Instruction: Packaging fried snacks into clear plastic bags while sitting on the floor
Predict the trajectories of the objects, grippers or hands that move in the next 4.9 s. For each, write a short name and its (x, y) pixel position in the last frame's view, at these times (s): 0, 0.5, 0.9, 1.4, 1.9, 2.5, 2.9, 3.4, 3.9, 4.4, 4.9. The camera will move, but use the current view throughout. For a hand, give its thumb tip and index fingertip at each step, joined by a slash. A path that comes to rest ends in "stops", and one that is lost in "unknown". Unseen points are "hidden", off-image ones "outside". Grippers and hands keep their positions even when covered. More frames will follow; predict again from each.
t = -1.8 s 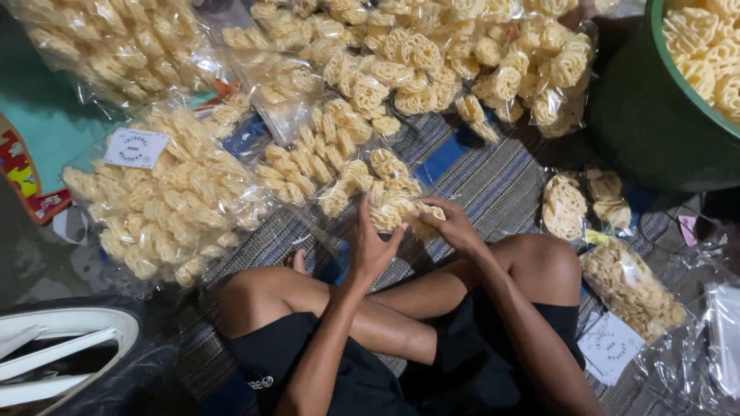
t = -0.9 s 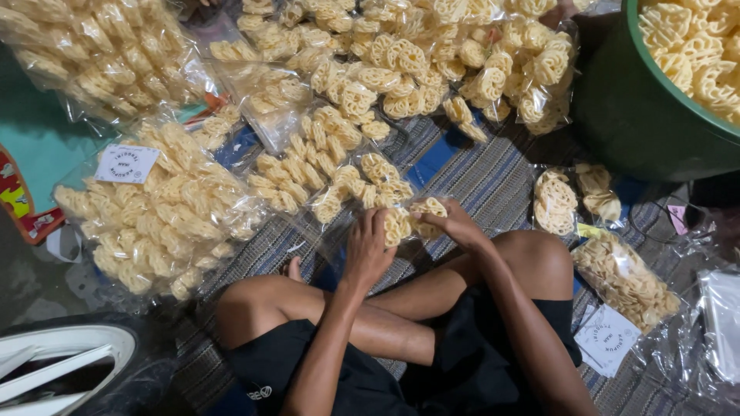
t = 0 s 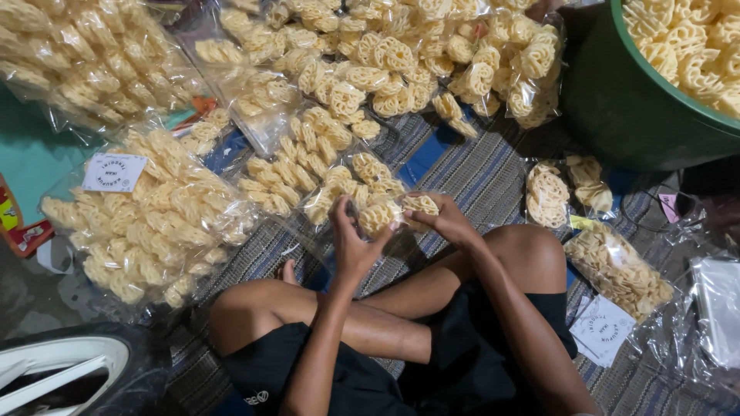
small clear packet of wheel crackers: (399, 214) (392, 215) (386, 203) (389, 204) (393, 217) (394, 215) (392, 216) (385, 211) (388, 213) stops
left hand: (393, 226)/(348, 195) (389, 230)/(354, 204) (381, 215)/(355, 202) (381, 217)/(350, 207) (383, 222)/(353, 207) (387, 221)/(358, 207) (386, 224)/(358, 209) (377, 219)/(348, 211) (376, 222)/(357, 212) (376, 225)/(357, 218) (376, 218)/(361, 212)
right hand: (406, 215)/(405, 196) (400, 221)/(394, 199) (409, 206)/(405, 195) (411, 205)/(399, 193) (408, 212)/(400, 205) (411, 202)/(401, 197) (406, 208)/(397, 203) (399, 212)/(393, 198) (411, 214)/(400, 208) (402, 220)/(393, 195) (406, 230)/(393, 209)

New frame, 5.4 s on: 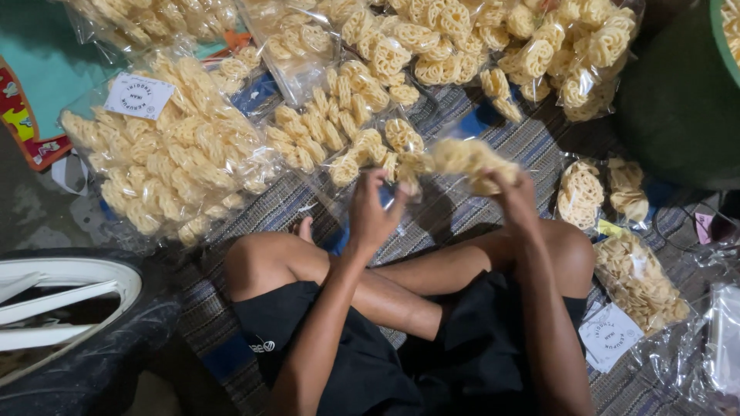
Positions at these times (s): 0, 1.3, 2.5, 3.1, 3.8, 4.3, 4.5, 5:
small clear packet of wheel crackers: (474, 163) (450, 141) (450, 141) (474, 141) (413, 220) (418, 209) (422, 207) (426, 204)
left hand: (405, 186)/(385, 172) (409, 218)/(417, 209) (429, 226)/(394, 190) (433, 246)/(406, 209) (402, 223)/(386, 197) (405, 209)/(382, 208) (402, 204)/(392, 206) (398, 192)/(393, 189)
right hand: (475, 167)/(492, 163) (406, 221)/(413, 216) (466, 172)/(466, 154) (466, 163)/(481, 147) (442, 220)/(432, 197) (420, 211)/(428, 197) stops

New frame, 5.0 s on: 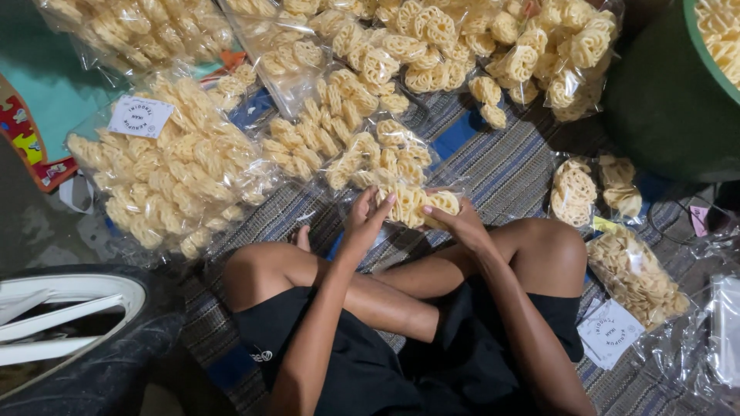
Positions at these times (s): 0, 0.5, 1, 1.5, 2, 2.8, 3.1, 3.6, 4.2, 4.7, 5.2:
small clear packet of wheel crackers: (419, 206) (422, 211) (461, 197) (411, 225) (398, 189) (369, 208) (354, 186) stops
small clear packet of wheel crackers: hidden hidden hidden hidden hidden (567, 78) (567, 78) (567, 78) (577, 65) (519, 118) (456, 176)
large clear plastic bag, partly filled: (377, 169) (377, 169) (377, 169) (373, 182) (368, 182) (372, 184) (376, 179) (377, 172) (380, 167) (372, 177) (369, 183)
left hand: (391, 195)/(386, 193) (379, 195)/(390, 202) (394, 224)/(384, 188) (385, 206)/(377, 180) (392, 211)/(388, 188) (398, 250)/(380, 229) (407, 246)/(371, 206) (409, 230)/(369, 200) (410, 217)/(368, 188) (403, 224)/(358, 198) (425, 248)/(389, 223)
right hand: (411, 207)/(423, 196) (428, 211)/(425, 203) (485, 191)/(490, 195) (416, 229)/(415, 206) (408, 210)/(413, 193) (384, 229)/(409, 226) (393, 234)/(414, 231) (523, 139)/(549, 105) (556, 96)/(583, 70) (520, 135)/(532, 118) (489, 174)/(485, 168)

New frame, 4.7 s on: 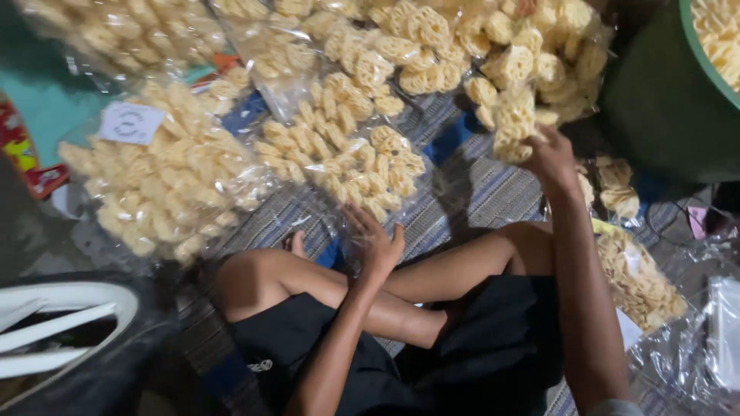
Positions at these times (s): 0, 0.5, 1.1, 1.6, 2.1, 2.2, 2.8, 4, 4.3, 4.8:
small clear packet of wheel crackers: (515, 121) (451, 181) (401, 207) (400, 208) (399, 207) (399, 208) (400, 211) (403, 211) (405, 211) (410, 215)
left hand: (399, 228)/(352, 203) (420, 253)/(385, 228) (387, 206)/(380, 200) (382, 201)/(374, 191) (385, 201)/(377, 193) (384, 199)/(376, 194) (381, 197)/(378, 196) (392, 208)/(382, 197) (391, 208)/(379, 199) (403, 217)/(391, 199)
right hand: (515, 138)/(528, 121) (484, 178)/(480, 172) (431, 191)/(420, 178) (410, 201)/(411, 192) (408, 197)/(414, 203) (408, 196)/(415, 203) (412, 202)/(412, 197) (411, 201)/(413, 200) (415, 202)/(417, 207) (426, 202)/(427, 203)

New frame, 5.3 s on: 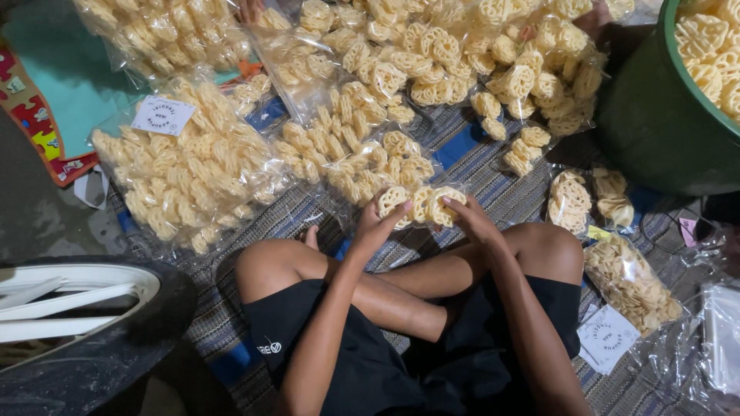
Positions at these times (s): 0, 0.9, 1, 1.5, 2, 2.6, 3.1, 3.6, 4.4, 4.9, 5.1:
small clear packet of wheel crackers: (421, 206) (423, 206) (423, 206) (414, 196) (416, 190) (416, 204) (417, 215) (418, 218) (421, 222) (419, 220) (418, 216)
left hand: (411, 204)/(398, 192) (411, 208)/(403, 193) (411, 209)/(403, 194) (400, 216)/(391, 191) (381, 198)/(363, 172) (395, 207)/(394, 198) (396, 218)/(390, 204) (406, 215)/(398, 206) (411, 216)/(403, 204) (408, 214)/(399, 202) (405, 211)/(396, 200)
right hand: (438, 196)/(439, 200) (437, 199)/(440, 204) (437, 199)/(440, 205) (471, 179)/(432, 199) (456, 205)/(436, 179) (449, 209)/(437, 176) (431, 212)/(424, 198) (436, 214)/(427, 203) (443, 209)/(428, 203) (444, 210)/(427, 203) (430, 219)/(423, 204)

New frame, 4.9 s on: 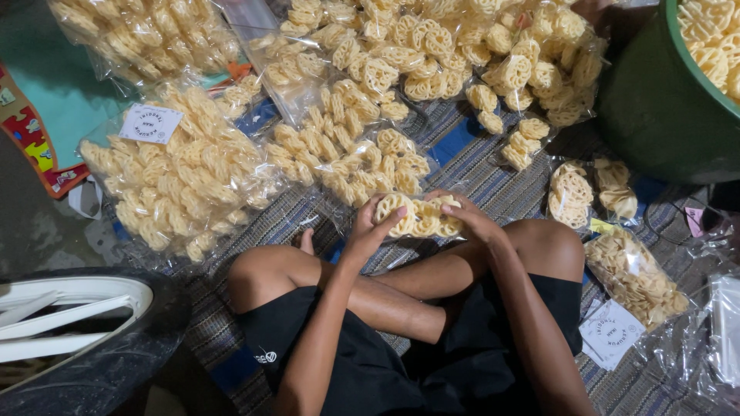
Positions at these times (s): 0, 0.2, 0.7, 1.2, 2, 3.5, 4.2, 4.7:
small clear packet of wheel crackers: (417, 216) (416, 213) (416, 206) (414, 210) (419, 201) (461, 174) (407, 219) (378, 205)
left hand: (405, 211)/(396, 198) (401, 208)/(393, 197) (405, 220)/(383, 196) (406, 220)/(377, 189) (403, 216)/(392, 198) (417, 249)/(408, 251) (375, 203)/(357, 194) (377, 204)/(367, 210)
right hand: (442, 205)/(425, 198) (428, 215)/(421, 199) (425, 212)/(422, 200) (433, 211)/(423, 192) (430, 212)/(429, 188) (464, 180)/(468, 170) (418, 221)/(414, 214) (389, 240)/(401, 233)

